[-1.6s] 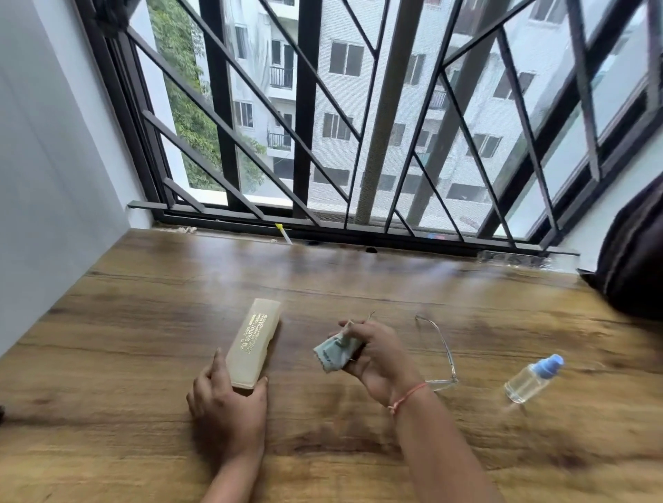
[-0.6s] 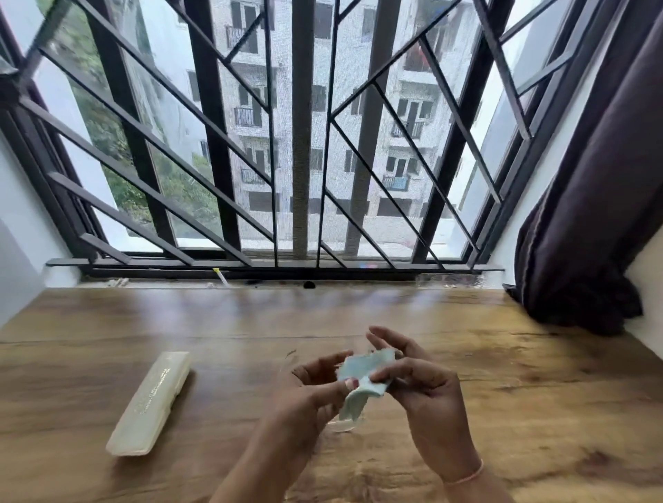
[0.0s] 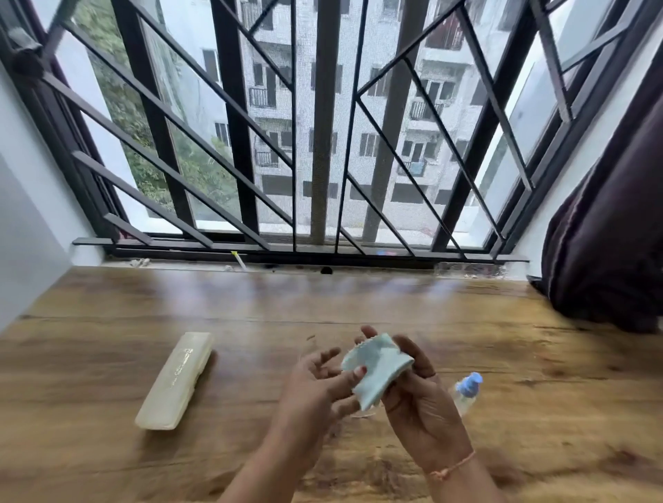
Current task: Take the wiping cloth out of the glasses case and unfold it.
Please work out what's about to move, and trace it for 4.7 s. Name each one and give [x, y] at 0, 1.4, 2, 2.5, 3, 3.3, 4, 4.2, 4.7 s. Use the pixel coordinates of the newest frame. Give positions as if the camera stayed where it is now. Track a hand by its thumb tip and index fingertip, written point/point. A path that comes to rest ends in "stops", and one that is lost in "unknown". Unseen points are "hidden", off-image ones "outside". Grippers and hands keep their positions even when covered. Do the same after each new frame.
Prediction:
pale green wiping cloth: [375, 366] [368, 373] [372, 392] [371, 383] [371, 398] [367, 393] [372, 406] [372, 408] [372, 396]
left hand: [363, 375]/[350, 350] [358, 342]/[370, 333] [376, 350]/[373, 329] [376, 347]/[357, 303] [382, 354]/[348, 300] [385, 353]/[341, 299] [390, 371]/[395, 368] [398, 381]/[398, 366] [373, 354]/[385, 365]
right hand: [387, 359]/[382, 329] [395, 358]/[399, 346] [376, 356]/[374, 357] [384, 358]/[381, 357] [384, 356]/[383, 358] [370, 369]/[373, 362] [387, 382]/[391, 385] [395, 384]/[388, 386] [392, 379]/[388, 380]

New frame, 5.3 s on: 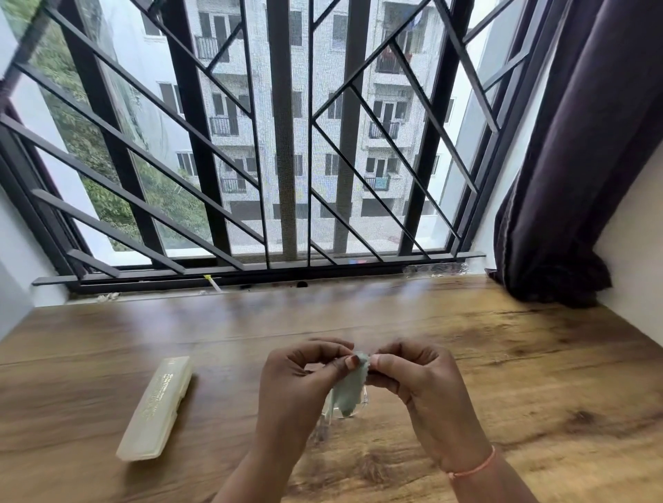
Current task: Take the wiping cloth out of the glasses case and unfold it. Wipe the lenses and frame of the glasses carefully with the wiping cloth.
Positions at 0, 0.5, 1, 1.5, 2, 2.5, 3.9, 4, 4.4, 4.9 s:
pale green wiping cloth: [350, 386] [351, 390] [354, 393] [361, 394] [368, 379] [400, 402] [382, 384] [385, 379] hidden hidden
left hand: [358, 361]/[359, 358] [343, 348]/[350, 353] [353, 363]/[366, 350] [363, 364]/[363, 345] [357, 370]/[353, 353] [396, 377]/[396, 353] [365, 355]/[358, 349] [351, 344]/[355, 353] [261, 380]/[270, 362] [289, 414]/[297, 414]
right hand: [365, 362]/[366, 367] [361, 360]/[365, 341] [355, 350]/[348, 348] [370, 353]/[361, 351] [400, 363]/[374, 348] [420, 365]/[392, 352] [417, 361]/[377, 338] [410, 349]/[365, 345] unknown

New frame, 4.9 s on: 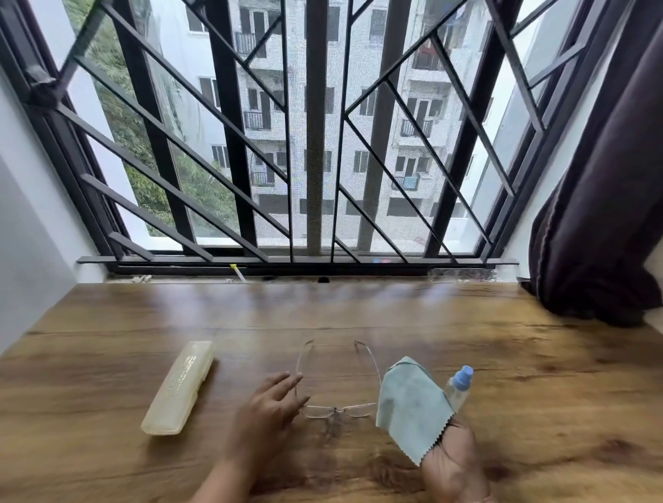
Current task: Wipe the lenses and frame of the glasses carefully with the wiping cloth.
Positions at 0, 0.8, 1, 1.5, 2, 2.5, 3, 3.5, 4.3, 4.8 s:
pale green wiping cloth: hidden [355, 392] [344, 361] [335, 336] [335, 334] [344, 301] [349, 282] [357, 286] [403, 291] [390, 305]
clear thin-framed glasses: [337, 404] [373, 345] [372, 335] [374, 320] [369, 311] [376, 284] [393, 262] [391, 252] [379, 258] [373, 274]
left hand: [304, 407]/[312, 408] [322, 354]/[326, 344] [319, 332]/[327, 325] [324, 321]/[331, 318] [315, 315]/[324, 312] [310, 290]/[321, 278] [315, 273]/[327, 265] [308, 240]/[314, 228] [294, 230]/[295, 215] [286, 242]/[291, 228]

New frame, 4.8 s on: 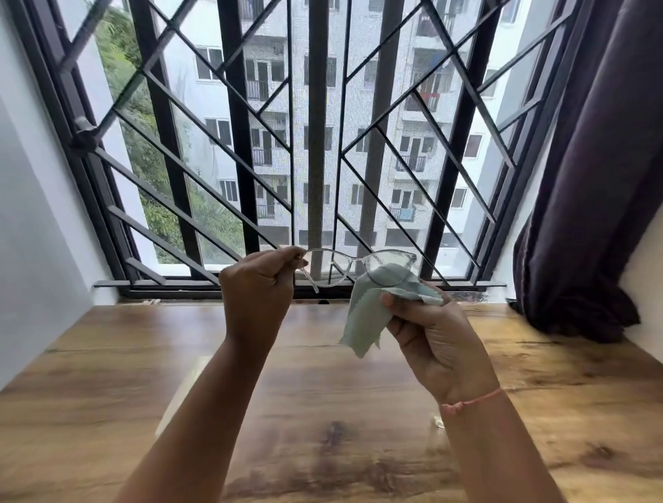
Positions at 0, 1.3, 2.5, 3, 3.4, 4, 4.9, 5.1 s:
pale green wiping cloth: [378, 303] [403, 310] [391, 323] [404, 314] [403, 317] [402, 321] [402, 332] [378, 335]
clear thin-framed glasses: [359, 263] [367, 281] [359, 297] [365, 298] [361, 300] [363, 304] [361, 315] [331, 310]
left hand: [294, 257]/[298, 245] [303, 274]/[307, 263] [300, 284]/[302, 273] [303, 290]/[302, 278] [300, 292]/[299, 280] [310, 292]/[308, 280] [308, 306]/[307, 291] [275, 298]/[270, 284]
right hand: [387, 312]/[380, 272] [420, 286]/[414, 285] [389, 333]/[377, 305] [420, 298]/[401, 274] unknown

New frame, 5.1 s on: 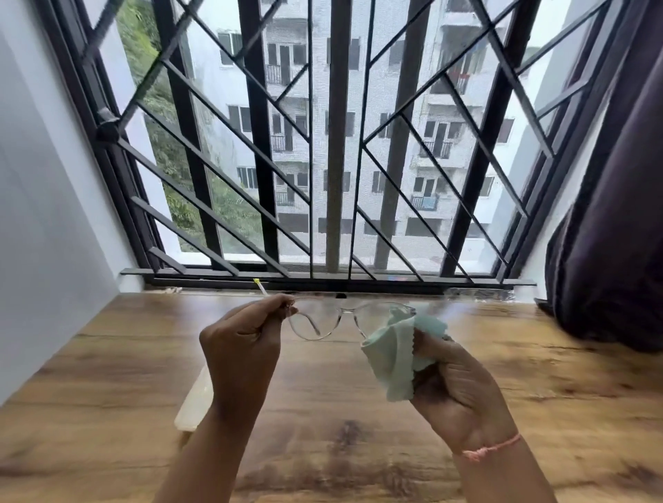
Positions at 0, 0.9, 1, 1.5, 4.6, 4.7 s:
pale green wiping cloth: [397, 347] [394, 353] [416, 356] [425, 351] hidden [424, 330]
clear thin-framed glasses: [347, 314] [385, 322] [423, 322] [419, 311] hidden [364, 264]
left hand: [290, 300]/[285, 285] [376, 315]/[375, 298] [405, 313]/[405, 303] [416, 329]/[420, 315] unknown
right hand: [426, 353]/[402, 318] [393, 348]/[400, 333] [398, 349]/[406, 330] [400, 343]/[412, 330] unknown

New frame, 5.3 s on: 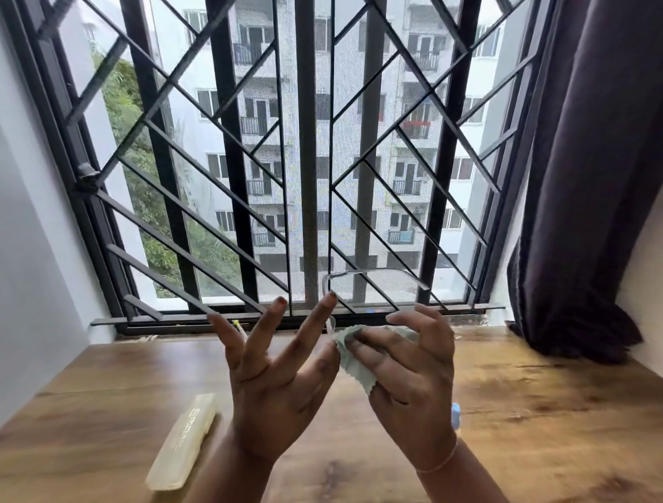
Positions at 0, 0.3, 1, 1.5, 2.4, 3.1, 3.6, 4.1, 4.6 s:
pale green wiping cloth: [359, 355] [380, 353] [400, 364] [404, 375] [402, 366] [387, 354] [425, 358] [400, 350] [385, 360]
clear thin-framed glasses: [340, 299] [326, 299] [334, 329] [318, 341] [325, 348] [324, 341] [299, 315] [331, 355] [327, 358]
left hand: [335, 340]/[337, 340] [319, 336]/[323, 332] [296, 338]/[291, 341] [289, 337]/[285, 339] [302, 346]/[301, 351] [306, 341]/[304, 350] [260, 321]/[258, 323] [280, 348]/[268, 337] [278, 347]/[266, 339]
right hand: [365, 342]/[350, 333] [386, 336]/[378, 329] [398, 376]/[397, 344] [395, 367]/[398, 355] [382, 361]/[393, 347] [402, 344]/[383, 347] [435, 339]/[450, 324] [405, 335]/[406, 320] [397, 348]/[387, 337]

